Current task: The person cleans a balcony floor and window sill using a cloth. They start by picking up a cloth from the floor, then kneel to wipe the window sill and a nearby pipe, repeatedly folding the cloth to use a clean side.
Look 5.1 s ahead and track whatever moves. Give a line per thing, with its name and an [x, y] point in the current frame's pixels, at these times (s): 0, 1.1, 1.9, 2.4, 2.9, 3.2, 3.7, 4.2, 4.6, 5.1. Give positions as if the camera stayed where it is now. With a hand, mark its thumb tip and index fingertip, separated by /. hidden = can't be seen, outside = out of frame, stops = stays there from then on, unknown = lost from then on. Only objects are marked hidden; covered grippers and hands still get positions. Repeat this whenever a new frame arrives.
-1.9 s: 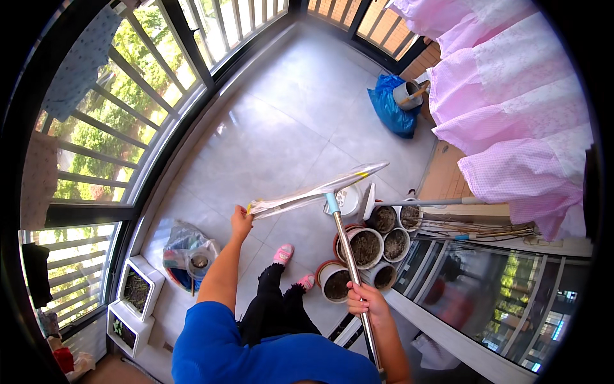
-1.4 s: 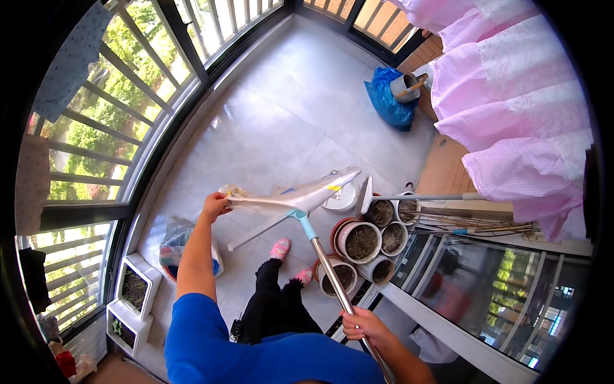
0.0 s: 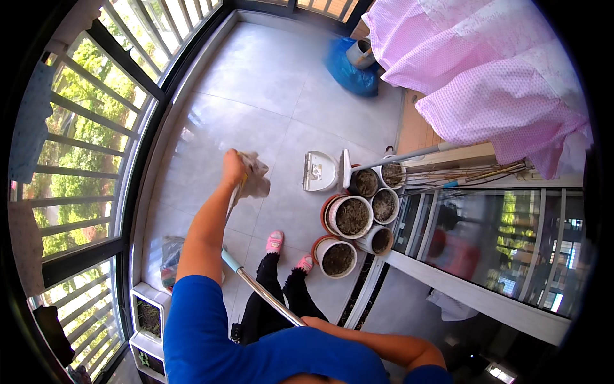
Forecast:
long-handled floor squeegee: [269, 299] [314, 292] [313, 264] [325, 267] [378, 289] [409, 334] [414, 350] [408, 324] [418, 310] [403, 294]
grey cloth with colored stripes: [252, 177] [234, 156] [231, 187] stops
left hand: [239, 155]/[237, 154] [224, 141]/[222, 140] [238, 231]/[238, 226] [251, 291]/[250, 286] [245, 337]/[244, 332] [225, 331]/[224, 326] [240, 330]/[238, 324] [238, 339]/[236, 334] [245, 334]/[243, 329] [257, 352]/[253, 346]
right hand: [293, 334]/[297, 334] [318, 317]/[321, 318] [316, 283]/[323, 285] [330, 278]/[332, 276] [379, 300]/[382, 290] [409, 347]/[413, 338] [404, 345]/[403, 342] [392, 319]/[391, 316] [398, 310]/[399, 307] [381, 300]/[381, 298]

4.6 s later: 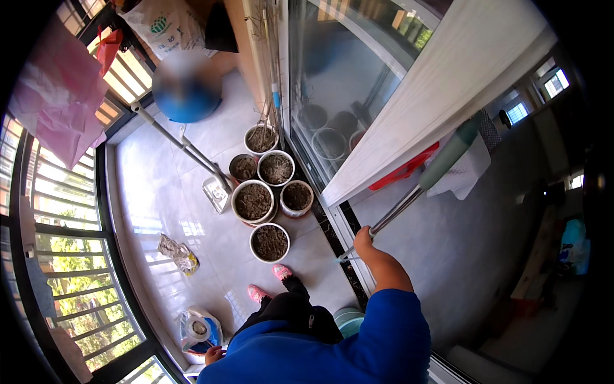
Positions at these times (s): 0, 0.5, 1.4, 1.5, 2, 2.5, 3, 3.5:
long-handled floor squeegee: [381, 225] [353, 224] [378, 228] [376, 228] [374, 227] hidden hidden hidden
left hand: [221, 350]/[220, 347] [220, 358]/[219, 355] [224, 347]/[224, 343] [224, 349]/[224, 345] [225, 366]/[225, 362] [259, 366]/[260, 363] [199, 318]/[199, 317] [190, 277]/[190, 275]
right hand: [365, 241]/[365, 238] [346, 246]/[346, 244] [353, 245]/[354, 240] [345, 247]/[346, 243] [321, 283]/[318, 279] [250, 294]/[248, 291] [198, 266]/[199, 265] [194, 255]/[194, 253]

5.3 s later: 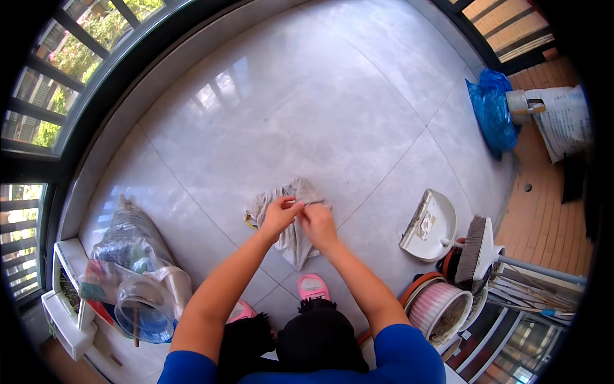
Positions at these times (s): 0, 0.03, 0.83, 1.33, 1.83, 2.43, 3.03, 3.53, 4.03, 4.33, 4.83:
grey cloth with colored stripes: [291, 219] [289, 218] [278, 213] [281, 216] [293, 211] [293, 217] [284, 215] [285, 194] [281, 214] [281, 216] [253, 195]
left hand: [296, 204]/[296, 204] [295, 206]/[295, 206] [259, 210]/[257, 214] [245, 213]/[251, 210] [224, 209]/[225, 209] [261, 196]/[265, 185] [271, 228]/[264, 225] [227, 200]/[240, 193] [257, 225]/[256, 216] [276, 258]/[276, 255] [173, 215]/[162, 204]
right hand: [309, 212]/[308, 209] [306, 216]/[305, 212] [288, 242]/[289, 235] [284, 194]/[286, 189] [360, 168]/[359, 165] [317, 258]/[315, 255] [288, 224]/[294, 220] [347, 192]/[338, 191] [309, 217]/[309, 211] [307, 191]/[308, 191] [344, 162]/[332, 144]

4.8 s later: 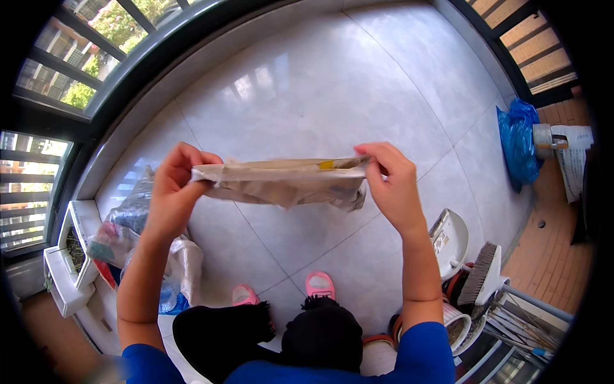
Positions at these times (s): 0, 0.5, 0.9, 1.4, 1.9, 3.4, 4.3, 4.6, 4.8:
grey cloth with colored stripes: [285, 181] [260, 211] [263, 209] [264, 208] [258, 209] hidden hidden hidden hidden
left hand: [205, 189]/[198, 176] [220, 274]/[233, 269] [231, 214]/[229, 203] [239, 214]/[235, 216] [241, 218]/[237, 215] unknown
right hand: [371, 165]/[363, 147] [326, 264]/[320, 259] [301, 214]/[302, 197] [275, 219]/[279, 203] [272, 214]/[281, 212] unknown

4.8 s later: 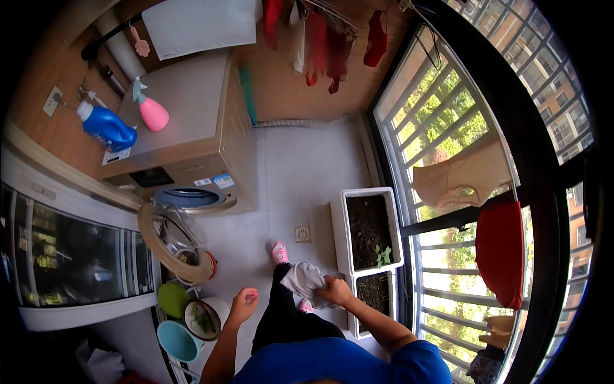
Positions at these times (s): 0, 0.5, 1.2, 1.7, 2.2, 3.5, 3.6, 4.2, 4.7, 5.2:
grey cloth with colored stripes: [306, 282] [320, 211] [336, 170] [340, 174] [349, 167] [332, 186] [343, 171] [339, 167] [344, 164] [325, 183]
left hand: [259, 296]/[256, 290] [281, 212]/[281, 207] [300, 167]/[300, 168] [288, 165]/[288, 165] [290, 165]/[291, 164] [296, 163]/[297, 163] [295, 163]/[296, 162] [283, 176]/[284, 177] [302, 173]/[302, 173] [314, 169]/[314, 169]
right hand: [316, 292]/[324, 285] [324, 213]/[328, 213] [338, 169]/[338, 172] [334, 173]/[344, 167] [342, 166]/[346, 159] [335, 188]/[330, 182] [342, 177]/[340, 169] [338, 173]/[334, 166] [345, 167]/[343, 158] [319, 185]/[315, 181]

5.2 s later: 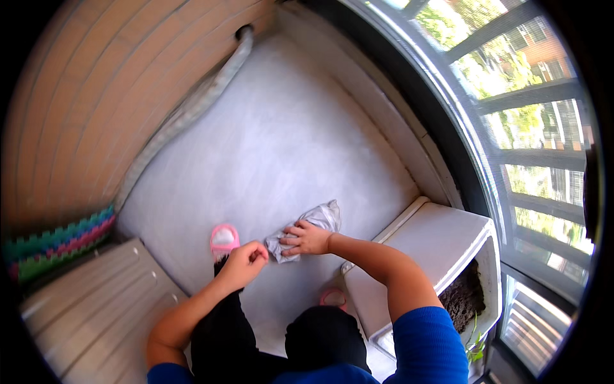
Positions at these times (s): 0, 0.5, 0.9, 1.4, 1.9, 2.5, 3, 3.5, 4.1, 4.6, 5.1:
grey cloth with colored stripes: [305, 230] [350, 162] [357, 205] [347, 204] [415, 181] [385, 137] [334, 79] [281, 15] [370, 96] [302, 24] [332, 58]
left hand: [261, 257]/[262, 258] [270, 224]/[275, 222] [287, 216]/[291, 215] [287, 210]/[290, 210] [276, 201]/[278, 201] [239, 182]/[242, 173] [239, 192]/[234, 165] [242, 194]/[234, 180] unknown
right hand: [296, 243]/[282, 246] [353, 163]/[357, 145] [354, 203]/[368, 189] [351, 196]/[365, 172] [416, 173]/[441, 163] [390, 123]/[401, 112] [346, 62]/[353, 55] [287, 16]/[290, 3] [375, 101]/[380, 84] [305, 25]/[306, 15] [336, 56]/[340, 49]

